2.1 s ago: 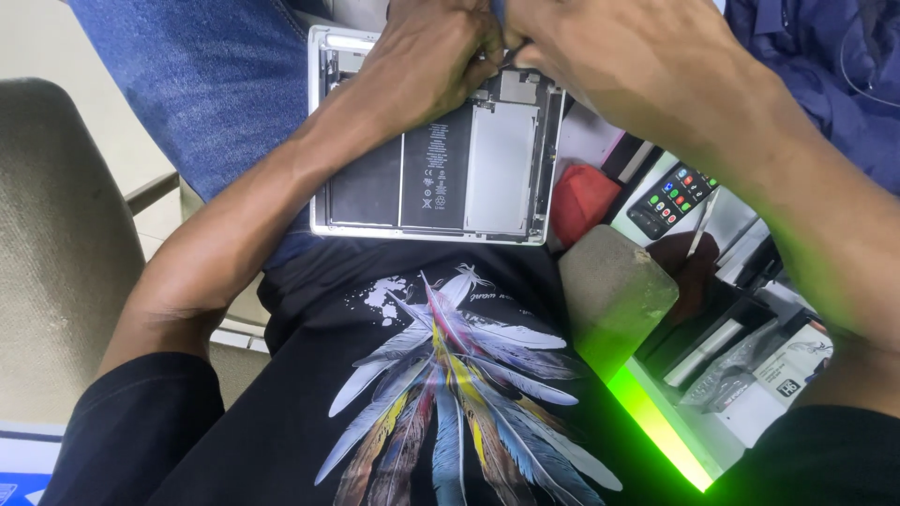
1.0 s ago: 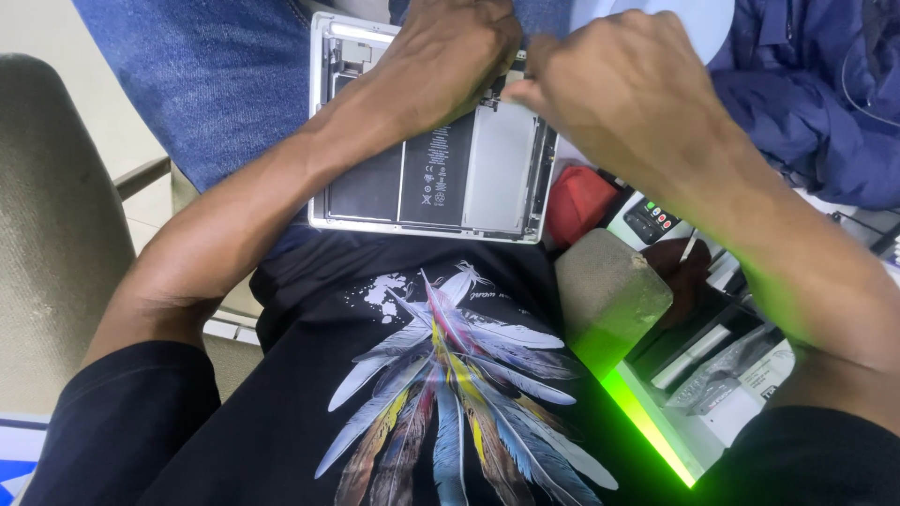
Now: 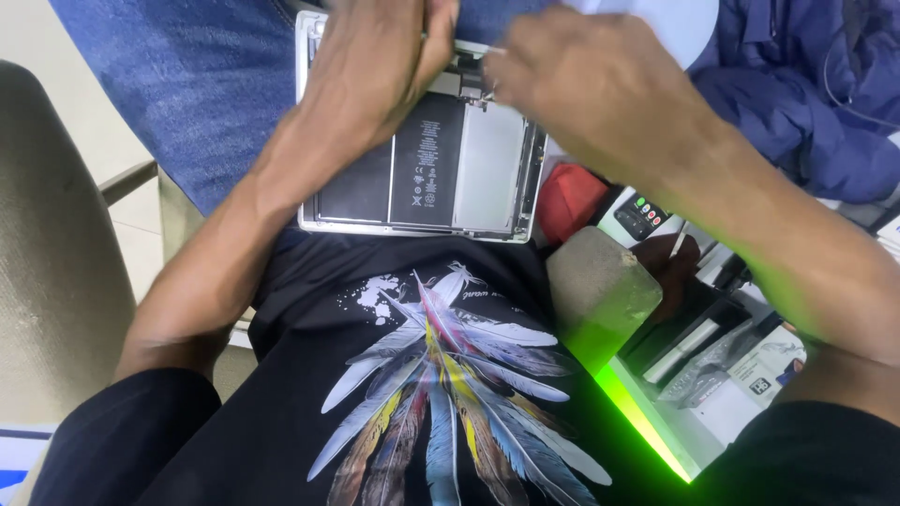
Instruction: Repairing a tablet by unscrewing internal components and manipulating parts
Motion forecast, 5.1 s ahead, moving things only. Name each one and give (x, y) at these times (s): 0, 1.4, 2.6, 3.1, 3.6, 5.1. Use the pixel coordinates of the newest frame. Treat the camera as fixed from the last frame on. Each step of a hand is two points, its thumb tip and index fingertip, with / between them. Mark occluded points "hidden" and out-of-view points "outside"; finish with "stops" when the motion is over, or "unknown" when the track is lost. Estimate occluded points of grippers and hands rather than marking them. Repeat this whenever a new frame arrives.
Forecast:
opened tablet with exposed battery: hidden (427, 134) (478, 139) (478, 139) (478, 139) (446, 116)
purple and black precision screwdriver: hidden (511, 78) (715, 80) (726, 74) (668, 81) (682, 57)
right hand: (501, 94)/(538, 76) (544, 60)/(537, 73) (731, 109)/(730, 88) (712, 93)/(739, 61) (635, 82)/(652, 70) (633, 70)/outside

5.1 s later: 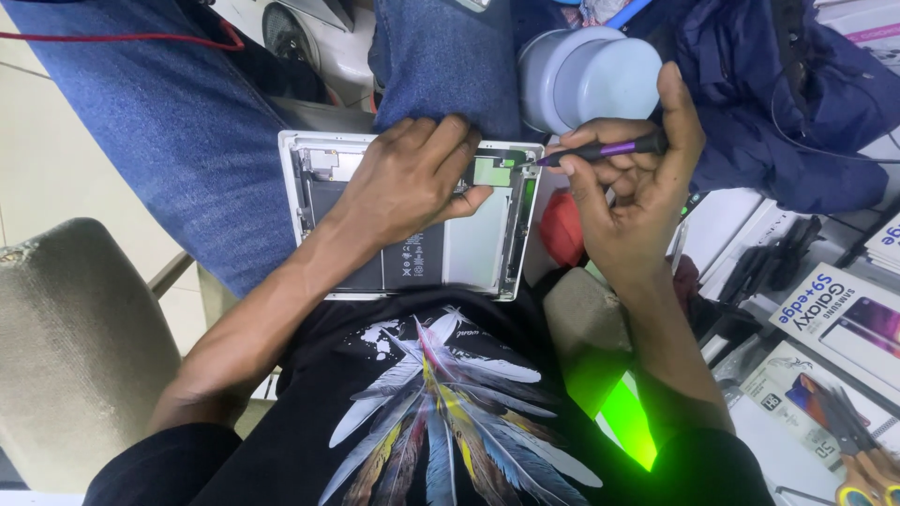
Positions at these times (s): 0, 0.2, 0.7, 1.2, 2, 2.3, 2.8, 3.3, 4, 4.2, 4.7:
opened tablet with exposed battery: (411, 219) (410, 219) (409, 221) (400, 227) (403, 221) (404, 220) (403, 221) (400, 226) (393, 241) (386, 248) (382, 254)
purple and black precision screwdriver: (600, 150) (589, 150) (537, 154) (495, 183) (492, 167) (490, 164) (488, 171) (490, 177) (493, 205) (499, 224) (499, 233)
left hand: (495, 186)/(464, 152) (496, 186)/(462, 149) (480, 183)/(462, 148) (487, 191)/(452, 167) (431, 188)/(423, 143) (429, 178)/(394, 177) (434, 186)/(413, 162) (430, 192)/(410, 169) (429, 215)/(405, 199) (427, 230)/(409, 207) (427, 227)/(404, 213)
right hand: (567, 158)/(671, 78) (556, 156)/(651, 78) (531, 173)/(514, 132) (470, 198)/(488, 158) (492, 186)/(488, 159) (472, 195)/(490, 160) (474, 182)/(486, 160) (472, 191)/(482, 165) (472, 208)/(486, 188) (471, 222)/(492, 200) (471, 228)/(487, 206)

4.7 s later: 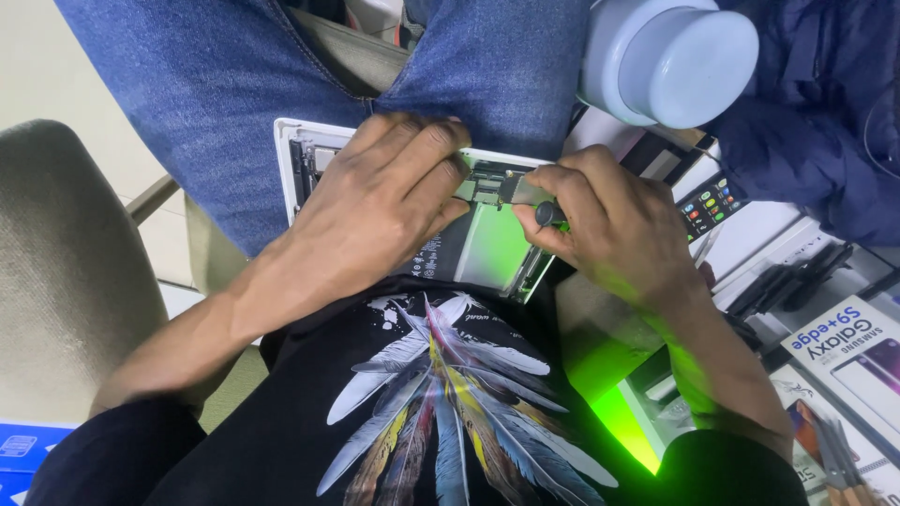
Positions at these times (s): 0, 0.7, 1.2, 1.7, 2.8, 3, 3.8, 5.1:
opened tablet with exposed battery: (419, 219) (419, 217) (425, 199) (431, 200) (410, 221) (409, 222) (390, 215) (758, 108)
purple and black precision screwdriver: (548, 214) (571, 186) (660, 123) (543, 99) (428, 114) (412, 108) (532, 50) hidden
left hand: (472, 195)/(451, 175) (469, 194)/(449, 176) (466, 178)/(449, 135) (476, 192)/(464, 147) (458, 207)/(438, 167) (465, 213)/(433, 192) (422, 155)/(386, 177) (493, 100)/(560, 121)
right hand: (516, 202)/(541, 181) (559, 185)/(552, 164) (693, 115)/(615, 102) (507, 116)/(539, 64) (412, 181)/(440, 95) (395, 161)/(460, 110) (488, 53)/(514, 78) outside

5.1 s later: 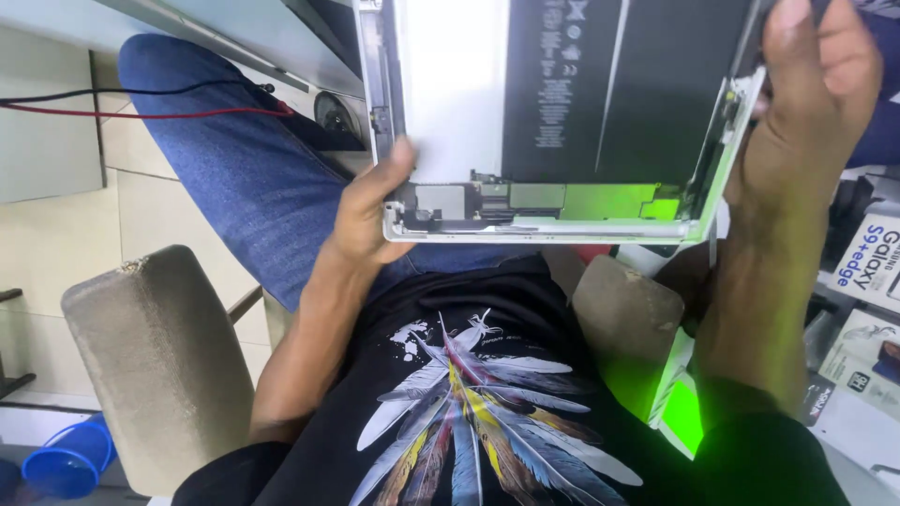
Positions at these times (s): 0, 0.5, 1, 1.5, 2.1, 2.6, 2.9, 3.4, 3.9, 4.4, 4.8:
opened tablet with exposed battery: (562, 87) (553, 60) (541, 65) (543, 73) (546, 86) (553, 91) (558, 92) (550, 93) (555, 93) (549, 100) (551, 109)
purple and black precision screwdriver: hidden (617, 167) (575, 156) (591, 159) (592, 168) (596, 173) (596, 176) (590, 174) (584, 177) (579, 183) (579, 192)
left hand: (407, 141)/(458, 142) (423, 99)/(481, 101) (427, 109)/(467, 91) (433, 124)/(460, 102) (440, 130)/(465, 107) (447, 135)/(467, 112) (449, 139)/(464, 121) (448, 126)/(444, 155) (448, 125)/(476, 124) (449, 129)/(460, 123) (453, 130)/(478, 122)
right hand: outside/(755, 20) (601, 167)/(622, 149) (566, 145)/(585, 146) (561, 160)/(590, 150) (553, 158)/(592, 158) (556, 154)/(596, 163) (557, 161)/(596, 164) (554, 150)/(593, 161) (561, 161)/(600, 173) (557, 159)/(578, 172) (548, 174)/(588, 186)

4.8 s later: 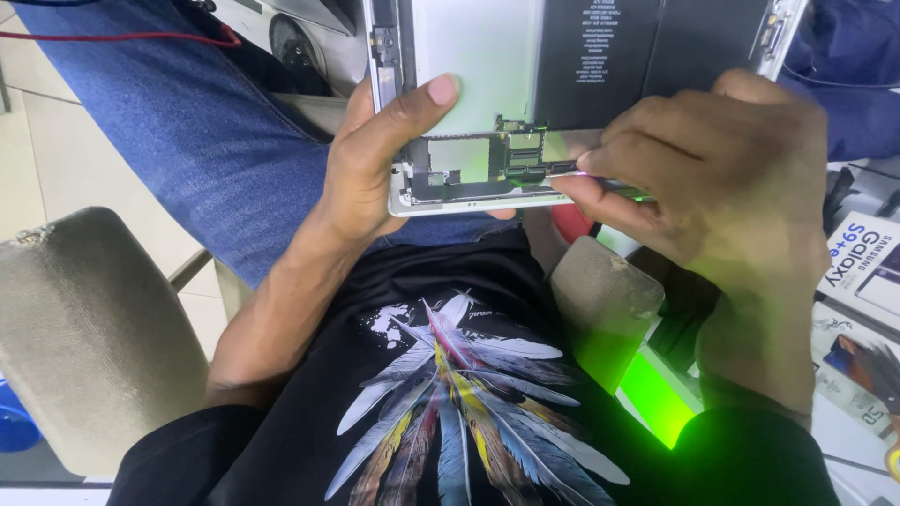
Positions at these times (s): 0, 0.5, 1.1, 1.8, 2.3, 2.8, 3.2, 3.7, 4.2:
opened tablet with exposed battery: (577, 73) (574, 74) (560, 67) (534, 64) (537, 63) outside outside (505, 14) (505, 22)
purple and black precision screwdriver: (591, 174) (596, 176) (594, 173) (596, 147) (595, 160) (624, 141) (685, 153) hidden hidden
left hand: (453, 91)/(482, 79) (453, 99)/(461, 88) (448, 100)/(461, 90) (442, 111)/(443, 132) (463, 131)/(419, 174) (492, 108)/(444, 140) (494, 140)/(427, 56) (506, 167)/(480, 127) (497, 155)/(477, 126)
right hand: (557, 149)/(602, 168) (550, 157)/(601, 164) (544, 170)/(589, 165) (555, 144)/(589, 139) (538, 173)/(572, 157) (572, 130)/(616, 133) (642, 138)/(624, 109) (604, 122)/(614, 116) (589, 114)/(597, 111)

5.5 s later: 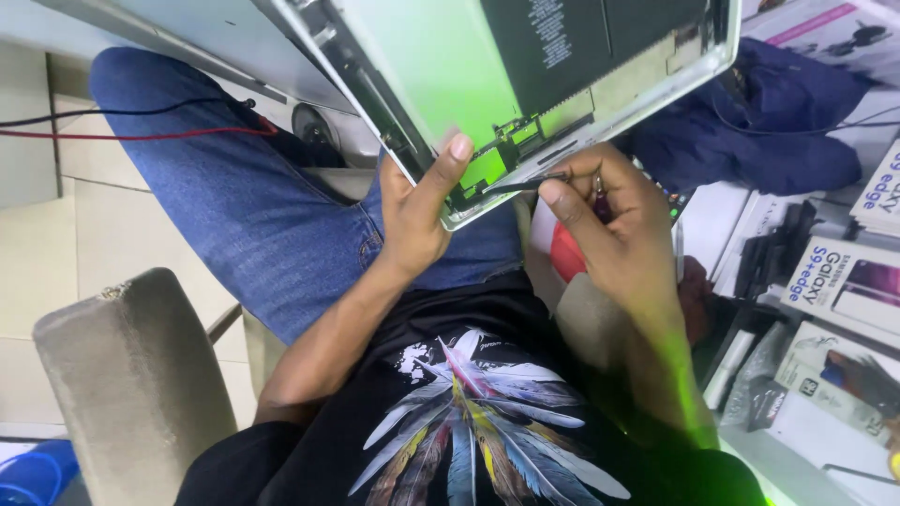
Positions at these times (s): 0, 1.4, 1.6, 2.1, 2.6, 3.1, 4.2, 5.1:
opened tablet with exposed battery: (513, 63) (456, 176) (414, 211) (418, 238) stops
left hand: (465, 146)/(456, 122) (415, 135)/(440, 92) (416, 154)/(454, 136) (431, 168)/(429, 162) (377, 216)/(360, 197) (383, 214)/(362, 177) (394, 217)/(382, 199) (414, 211)/(387, 184)
right hand: (547, 186)/(556, 189) (512, 255)/(562, 282) (527, 325)/(506, 338) (497, 187)/(486, 154) (502, 193)/(486, 151) (505, 198)/(489, 150) (504, 193)/(501, 160) (503, 206)/(512, 177)

